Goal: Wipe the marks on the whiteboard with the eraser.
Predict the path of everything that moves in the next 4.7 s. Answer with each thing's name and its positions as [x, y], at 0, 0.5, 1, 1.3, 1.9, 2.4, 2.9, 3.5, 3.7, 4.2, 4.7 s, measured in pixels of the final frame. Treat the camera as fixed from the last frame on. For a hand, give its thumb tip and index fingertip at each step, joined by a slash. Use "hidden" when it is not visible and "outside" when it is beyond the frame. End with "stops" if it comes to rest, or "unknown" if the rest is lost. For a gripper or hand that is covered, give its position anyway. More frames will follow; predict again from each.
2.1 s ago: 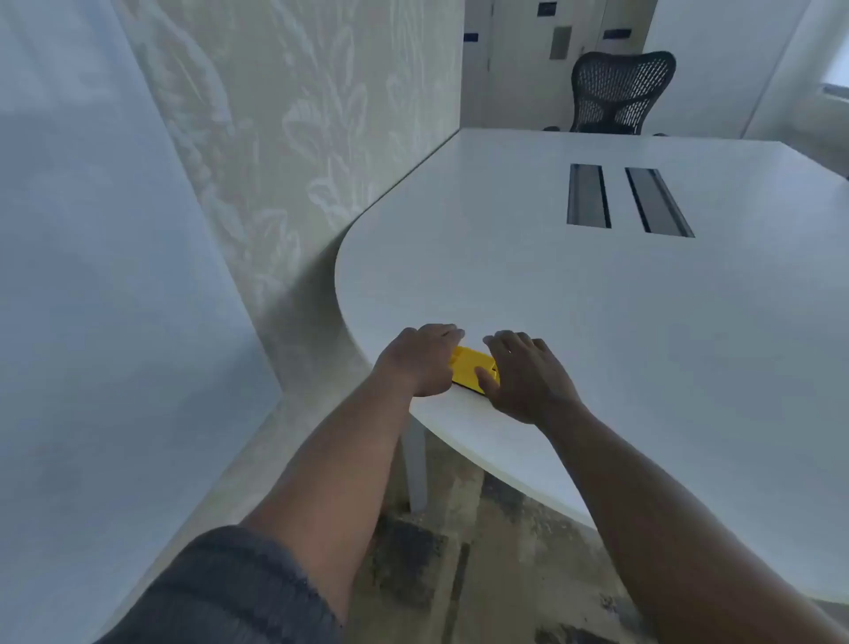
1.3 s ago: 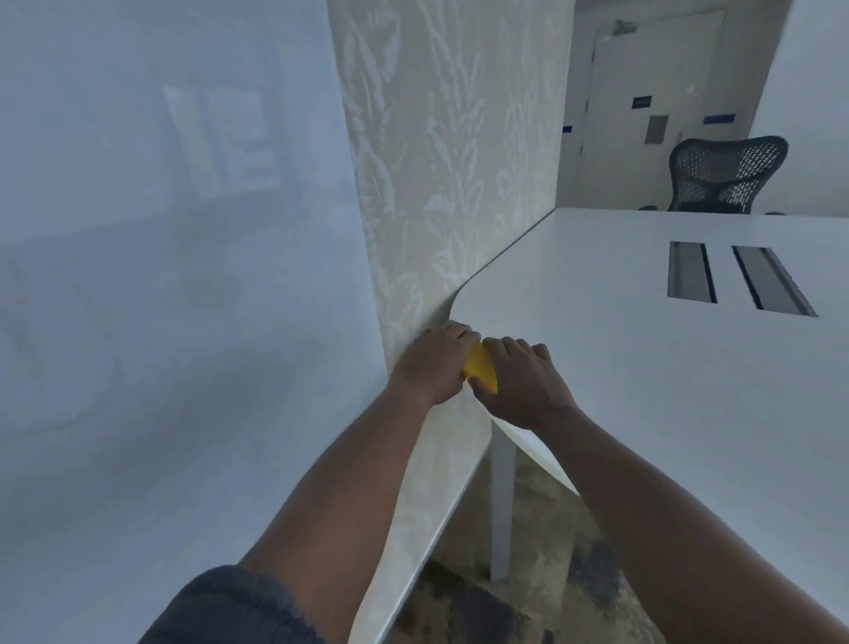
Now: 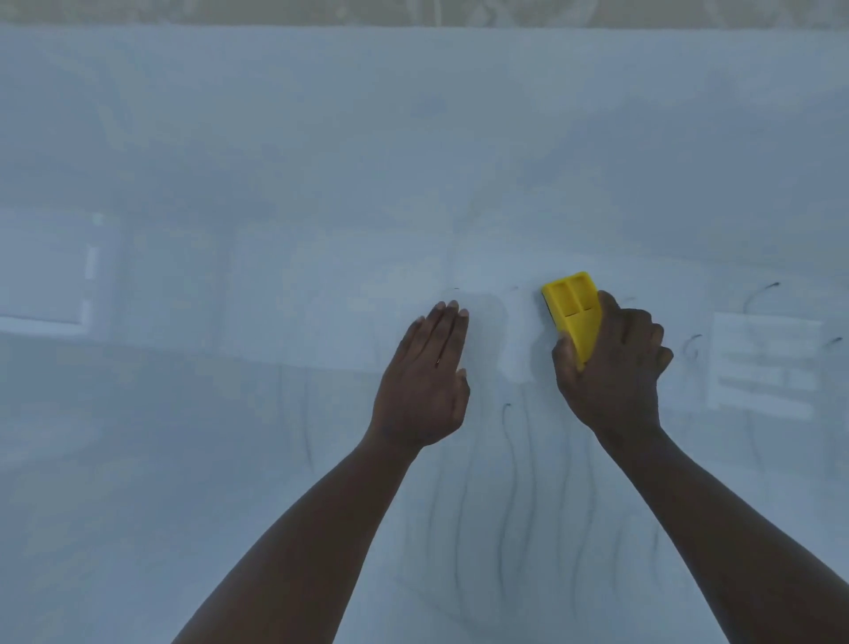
yellow whiteboard eraser: [581, 327] [475, 275] [300, 322] [276, 432] [373, 619] [351, 439] [493, 296] [718, 348] [696, 303] [447, 286] [403, 481]
left hand: [454, 369]/[453, 315] [263, 345]/[251, 299] [244, 362]/[236, 318] [234, 377]/[228, 333] [273, 377]/[260, 330] [291, 326]/[281, 279] [332, 323]/[323, 274] [364, 322]/[351, 275] [365, 322]/[351, 275] [365, 325]/[351, 279] [359, 375]/[346, 328]
right hand: [568, 338]/[608, 301] [458, 275]/[498, 252] [289, 331]/[304, 291] [265, 440]/[272, 398] outside/[352, 612] [340, 446]/[349, 406] [475, 301]/[513, 273] [700, 329]/[752, 338] [679, 284]/[712, 297] [434, 292]/[468, 262] [393, 487]/[415, 451]

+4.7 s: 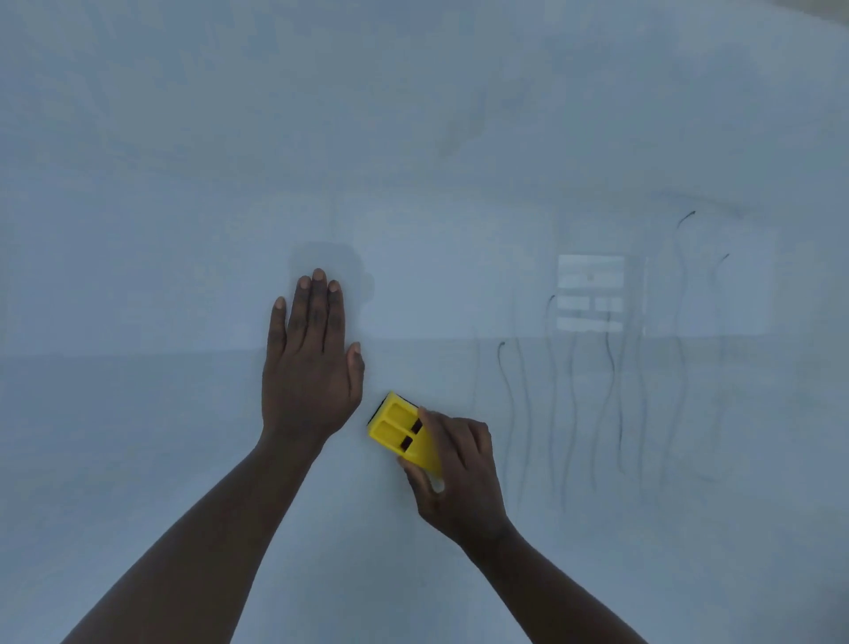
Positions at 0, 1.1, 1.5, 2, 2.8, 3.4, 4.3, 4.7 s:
yellow whiteboard eraser: [417, 444] [625, 504] [448, 552] [444, 560] [679, 305] [591, 184] [566, 309] [673, 256]
left hand: [347, 338]/[323, 283] [365, 366]/[342, 310] [366, 365]/[343, 311] [366, 366]/[342, 312] [413, 285]/[395, 225] [421, 281]/[402, 225] [409, 290]/[397, 235] [535, 266]/[530, 209]
right hand: [406, 452]/[425, 409] [608, 500]/[648, 494] [429, 563]/[461, 522] [442, 576]/[440, 536] [665, 296]/[703, 293] [577, 184]/[613, 161] [556, 317]/[578, 279] [660, 258]/[696, 235]

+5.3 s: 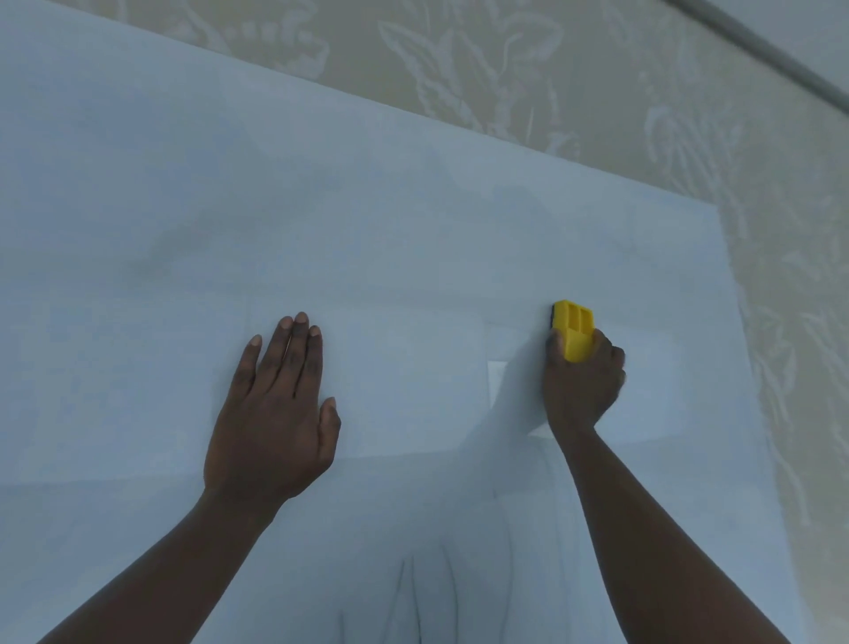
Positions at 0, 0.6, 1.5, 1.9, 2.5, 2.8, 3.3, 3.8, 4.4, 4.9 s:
yellow whiteboard eraser: [574, 340] [517, 371] outside outside outside [551, 635] [420, 534] outside [453, 465] [344, 531]
left hand: [321, 397]/[303, 331] [300, 421]/[287, 354] [252, 525]/[244, 444] [237, 548]/[238, 463] [191, 565]/[176, 475] [192, 564]/[178, 475] [191, 565]/[176, 474] [191, 565]/[176, 477] [198, 570]/[188, 478] [283, 568]/[271, 497]
right hand: [557, 333]/[590, 336] [504, 376]/[536, 350] outside outside outside [528, 616]/[582, 611] [397, 547]/[450, 505] outside/[360, 639] [442, 498]/[450, 431] [328, 563]/[330, 478]

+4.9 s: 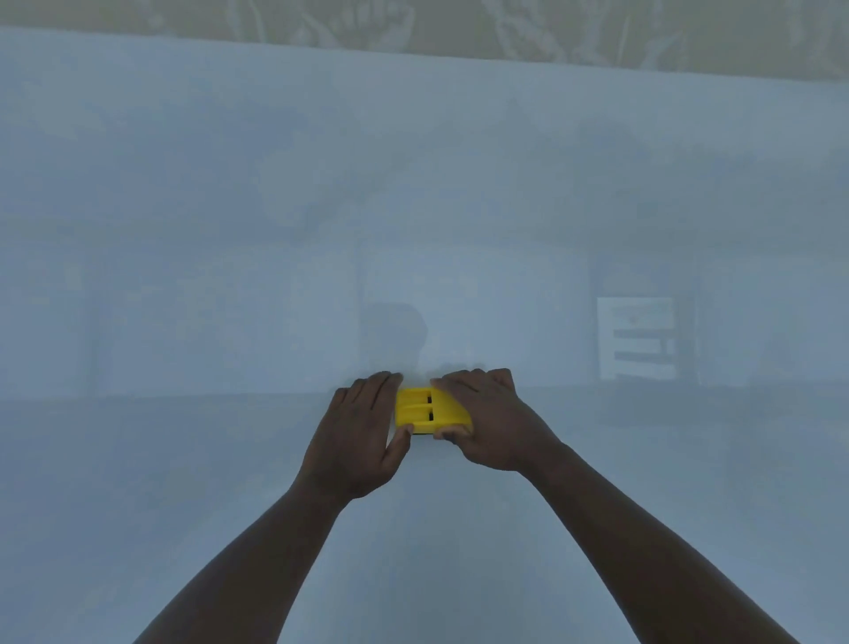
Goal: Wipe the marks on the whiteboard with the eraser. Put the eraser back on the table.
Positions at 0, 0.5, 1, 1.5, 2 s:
yellow whiteboard eraser: [444, 410] [403, 410] [431, 440] [770, 535] outside
left hand: [406, 426]/[395, 387] [365, 426]/[364, 389] [387, 450]/[379, 405] [704, 539]/[687, 479] outside
right hand: [435, 429]/[434, 377] [418, 425]/[427, 374] [459, 459]/[477, 415] [828, 581]/[846, 527] outside

